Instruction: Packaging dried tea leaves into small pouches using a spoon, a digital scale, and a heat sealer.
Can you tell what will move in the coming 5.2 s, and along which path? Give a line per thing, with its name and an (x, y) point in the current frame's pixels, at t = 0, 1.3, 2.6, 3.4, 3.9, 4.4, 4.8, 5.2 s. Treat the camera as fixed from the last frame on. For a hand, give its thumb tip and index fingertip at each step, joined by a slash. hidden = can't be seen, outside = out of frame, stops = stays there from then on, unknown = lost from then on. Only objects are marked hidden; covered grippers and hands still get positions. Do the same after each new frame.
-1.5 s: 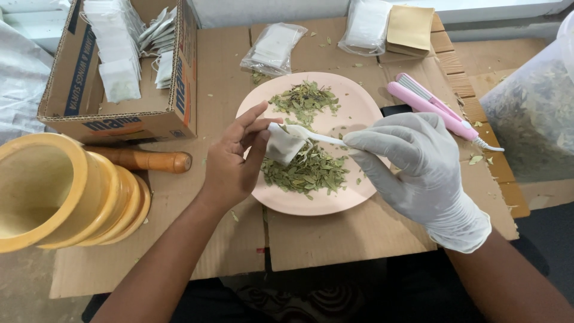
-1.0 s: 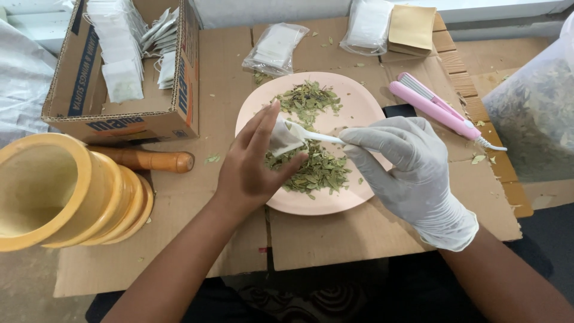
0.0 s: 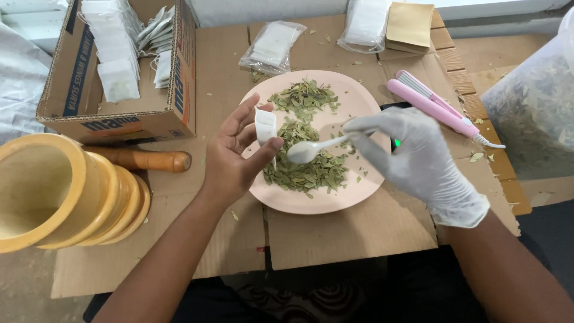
white plastic spoon: (328, 144) (346, 121) (353, 120) (348, 131) (347, 132) (344, 133) (341, 133) (340, 135)
small white tea pouch: (265, 127) (277, 136) (283, 144) (283, 147) (282, 146) stops
left hand: (278, 143)/(256, 99) (289, 154)/(275, 107) (294, 161)/(285, 118) (296, 163)/(289, 122) (296, 162)/(286, 121) stops
right hand: (350, 133)/(345, 128) (382, 100)/(373, 121) (395, 99)/(376, 104) (384, 122)/(374, 126) (384, 128)/(376, 128) (382, 134)/(375, 130) (376, 133)/(373, 133) (374, 135)/(375, 133)

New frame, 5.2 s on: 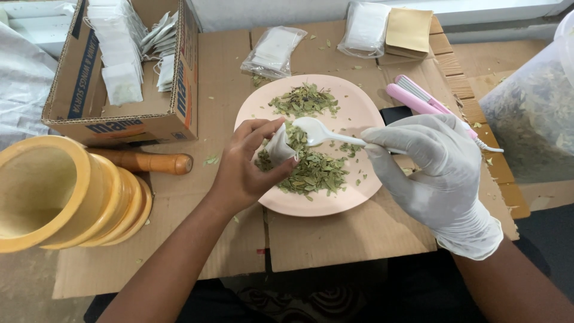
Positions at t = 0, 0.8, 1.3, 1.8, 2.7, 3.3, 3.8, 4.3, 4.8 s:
white plastic spoon: (339, 137) (334, 138) (344, 125) (332, 147) (322, 146) (324, 141) (321, 145) (360, 124) (346, 126)
small white tea pouch: (281, 146) (282, 145) (261, 133) (280, 147) (292, 143) (289, 138) (290, 142) (266, 134) (264, 116)
left hand: (293, 161)/(284, 120) (293, 160)/(282, 121) (267, 140)/(254, 103) (294, 162)/(282, 122) (278, 145)/(273, 122) (271, 142)/(268, 120) (273, 143)/(269, 120) (251, 122)/(237, 108) (266, 133)/(248, 109)
right hand: (373, 138)/(373, 136) (364, 148)/(363, 141) (376, 130)/(374, 125) (366, 149)/(361, 141) (349, 155)/(343, 144) (357, 154)/(350, 145) (344, 155)/(338, 146) (402, 112)/(387, 107) (375, 115)/(364, 118)

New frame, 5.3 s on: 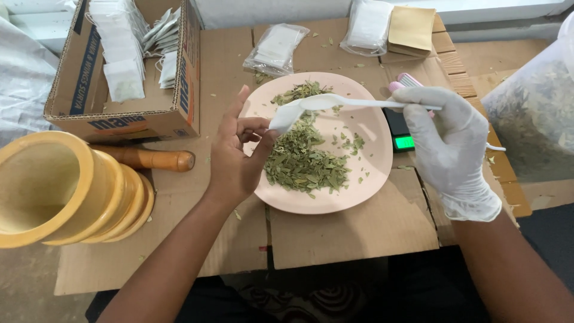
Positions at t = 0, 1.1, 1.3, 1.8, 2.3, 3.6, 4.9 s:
white plastic spoon: (361, 102) (335, 129) (330, 134) (347, 141) (372, 121) (345, 123) (347, 128)
small white tea pouch: (286, 117) (291, 132) (290, 138) (274, 133) (278, 140) (279, 146) (281, 147)
left hand: (274, 132)/(244, 90) (303, 163)/(283, 116) (296, 157)/(287, 119) (289, 151)/(267, 107) (293, 157)/(274, 115) (297, 161)/(279, 117) (294, 163)/(283, 118)
right hand: (409, 104)/(401, 95) (363, 129)/(355, 119) (359, 134)/(349, 125) (381, 124)/(370, 121) (395, 102)/(389, 97) (378, 109)/(369, 110) (382, 125)/(373, 115)

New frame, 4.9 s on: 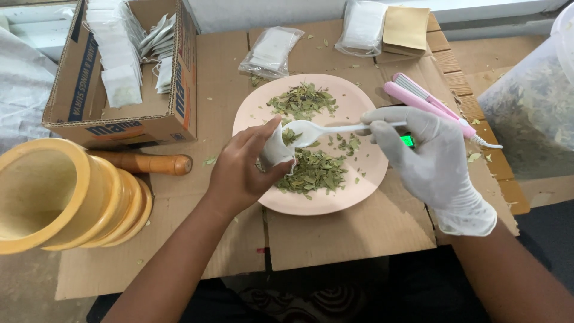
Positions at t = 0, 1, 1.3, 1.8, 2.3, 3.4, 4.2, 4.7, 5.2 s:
white plastic spoon: (339, 129) (318, 125) (331, 114) stops
small white tea pouch: (277, 149) (276, 132) (287, 131) (358, 101) (400, 91) (394, 112) (397, 111) stops
left hand: (290, 164)/(278, 120) (257, 131)/(239, 102) (267, 128)/(249, 99) (360, 116)/(348, 110) (395, 90)/(387, 77) (388, 118)/(390, 102) (386, 117)/(387, 97) (391, 102)/(392, 89) (392, 102)/(392, 91)
right hand: (374, 125)/(365, 115) (332, 144)/(331, 126) (335, 144)/(333, 119) (365, 112)/(369, 102) (419, 93)/(428, 67) (400, 109)/(398, 104) (405, 101)/(404, 97) (407, 100)/(405, 95) (406, 101)/(404, 90)

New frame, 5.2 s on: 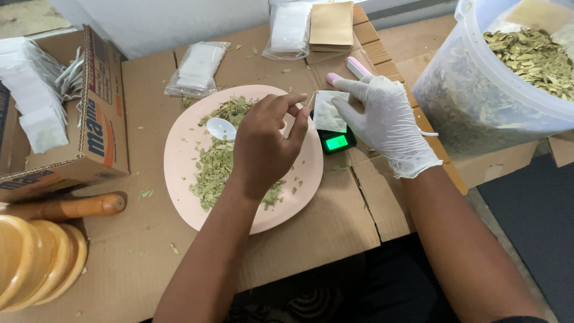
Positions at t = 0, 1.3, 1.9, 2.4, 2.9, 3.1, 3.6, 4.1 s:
small white tea pouch: (331, 111) (331, 111) (330, 109) (314, 104) (304, 105) (301, 98) (302, 111) (302, 112)
pink heat sealer: (353, 73) (353, 73) (353, 73) (353, 73) (361, 79) (350, 58) (325, 92) (323, 98)
left hand: (305, 110)/(304, 98) (307, 111)/(306, 99) (308, 117)/(306, 103) (303, 108)/(296, 109) (292, 103)/(291, 105) (284, 95)/(284, 91) (284, 97)/(288, 94) (285, 99)/(292, 99)
right hand: (334, 102)/(330, 90) (337, 102)/(332, 92) (333, 107)/(329, 96) (324, 112)/(320, 74) (366, 96)/(376, 87) (357, 81)/(361, 55) (323, 112)/(331, 75) (324, 114)/(326, 80)

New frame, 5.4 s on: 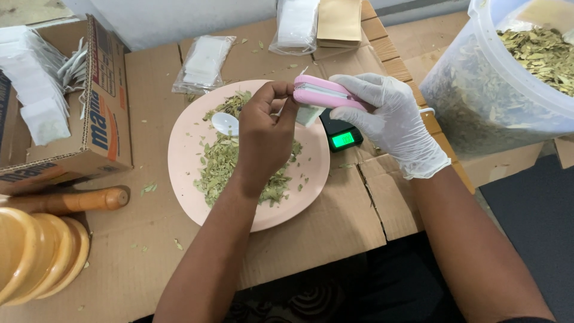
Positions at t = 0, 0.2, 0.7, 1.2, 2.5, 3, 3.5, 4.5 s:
small white tea pouch: (309, 111) (309, 111) (308, 111) (309, 111) (312, 125) (315, 127) (318, 128) (315, 141)
pink heat sealer: (332, 95) (331, 95) (332, 95) (331, 95) (326, 105) (321, 105) (324, 105) (310, 113)
left hand: (295, 99)/(302, 98) (295, 100)/(302, 99) (295, 99)/(302, 98) (295, 95)/(301, 92) (318, 103)/(303, 95) (320, 105)/(306, 98) (323, 109)/(310, 109) (319, 114)/(295, 131)
right hand: (328, 115)/(334, 80) (327, 116)/(333, 80) (328, 115)/(333, 80) (329, 115)/(334, 81) (329, 115)/(327, 104) (327, 107)/(331, 117) (327, 107)/(334, 122) (320, 114)/(329, 131)

